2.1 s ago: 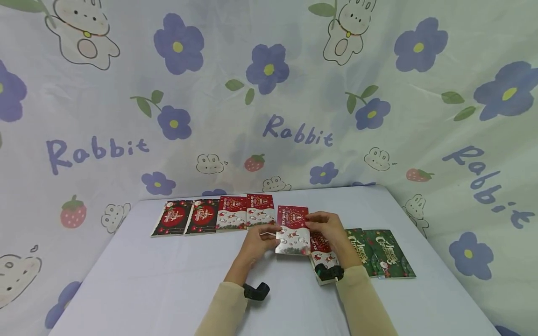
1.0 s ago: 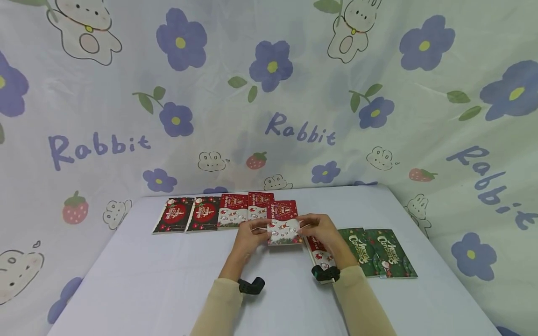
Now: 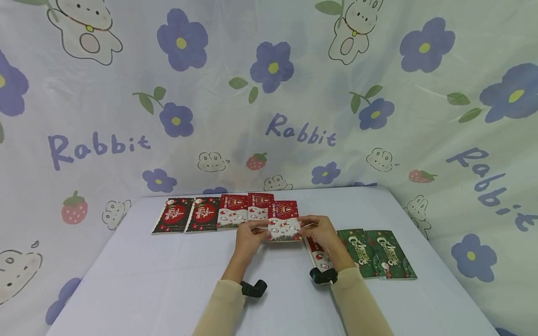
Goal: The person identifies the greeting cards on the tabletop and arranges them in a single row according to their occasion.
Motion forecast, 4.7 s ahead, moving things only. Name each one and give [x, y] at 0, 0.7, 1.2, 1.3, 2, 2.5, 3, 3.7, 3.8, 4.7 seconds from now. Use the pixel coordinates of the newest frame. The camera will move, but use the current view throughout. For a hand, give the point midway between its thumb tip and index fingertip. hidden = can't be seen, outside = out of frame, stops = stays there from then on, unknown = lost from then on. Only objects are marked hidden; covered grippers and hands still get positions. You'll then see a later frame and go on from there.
red and white Christmas card: [284, 221] [285, 214] [288, 205] stops
left hand: [260, 229] [263, 225] [266, 215] [267, 215] [271, 215] [272, 217] stops
right hand: [289, 227] [291, 221] [293, 211] stops

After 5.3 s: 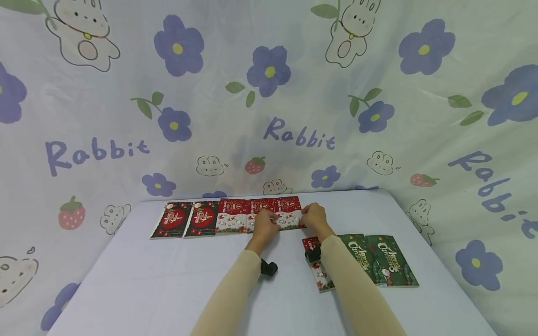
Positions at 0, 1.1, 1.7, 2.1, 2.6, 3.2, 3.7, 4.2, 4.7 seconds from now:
red and white Christmas card: [317, 263] [317, 263] [317, 263] [317, 263] [317, 263] [329, 263] [327, 263] stops
left hand: [271, 224] [272, 215] [289, 232] [296, 240] [300, 244] [300, 246] [299, 247] stops
right hand: [292, 219] [297, 213] [312, 220] [318, 226] [321, 231] [323, 235] [322, 238] stops

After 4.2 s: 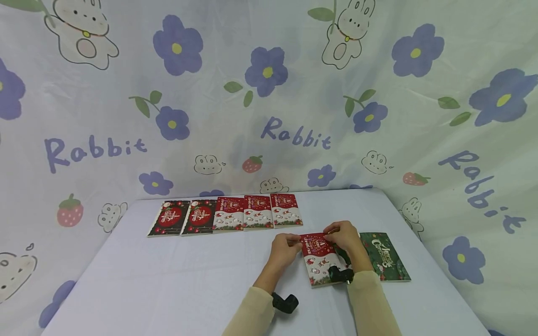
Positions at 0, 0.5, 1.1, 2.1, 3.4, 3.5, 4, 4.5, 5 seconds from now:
red and white Christmas card: [321, 258] [319, 259] [318, 258] [325, 247] [319, 239] [317, 237] [307, 230] [302, 227] [301, 226]
left hand: [293, 244] [292, 243] [289, 243] [302, 248] [297, 247] [296, 245] [286, 239] [281, 235] [280, 234]
right hand: [317, 236] [315, 235] [314, 233] [327, 223] [324, 221] [323, 222] [313, 227] [308, 231] [307, 230]

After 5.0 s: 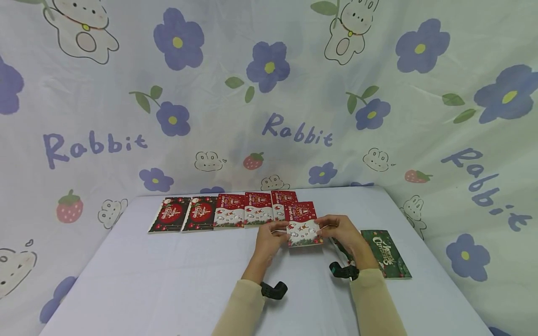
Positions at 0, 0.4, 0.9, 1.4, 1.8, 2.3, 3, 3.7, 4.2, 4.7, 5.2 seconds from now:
red and white Christmas card: [303, 224] [303, 224] [304, 224] [305, 220] [311, 208] [316, 201] [315, 204] stops
left hand: [281, 231] [281, 231] [282, 232] [282, 229] [290, 218] [296, 211] [296, 213] [296, 215] stops
right hand: [308, 228] [308, 228] [309, 229] [311, 226] [317, 214] [320, 205] [319, 209] stops

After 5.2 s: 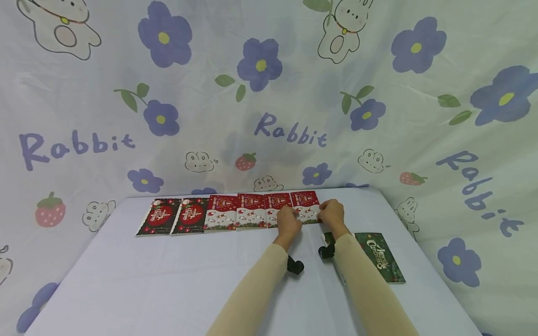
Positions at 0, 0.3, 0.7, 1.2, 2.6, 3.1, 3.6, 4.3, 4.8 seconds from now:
green Merry Christmas card: [332, 253] [332, 253] [332, 253] [332, 253] [332, 253] [332, 253] [332, 253] [348, 258] [347, 258]
left hand: [289, 220] [290, 220] [290, 221] [291, 219] [299, 230] [307, 239] [316, 244] stops
right hand: [312, 212] [311, 213] [312, 213] [312, 213] [316, 217] [327, 222] [337, 224] [340, 232] [337, 235]

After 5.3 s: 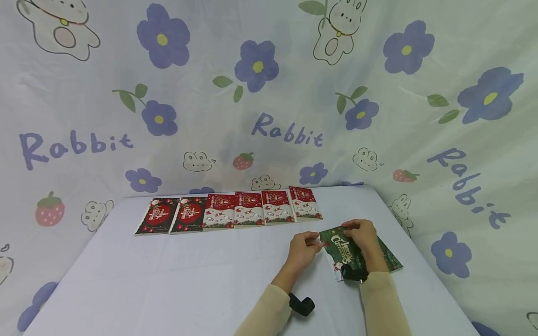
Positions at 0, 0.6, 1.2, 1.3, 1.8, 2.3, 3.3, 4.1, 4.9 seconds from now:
green Merry Christmas card: [344, 252] [341, 252] [334, 253] [333, 253] [326, 247] [314, 238] [311, 230] [319, 223] [318, 224]
left hand: [313, 242] [312, 242] [306, 242] [306, 241] [299, 235] [286, 228] [284, 224] [298, 231] [298, 233]
right hand: [336, 230] [334, 229] [329, 230] [329, 230] [324, 229] [319, 233] [318, 233] [324, 227] [324, 228]

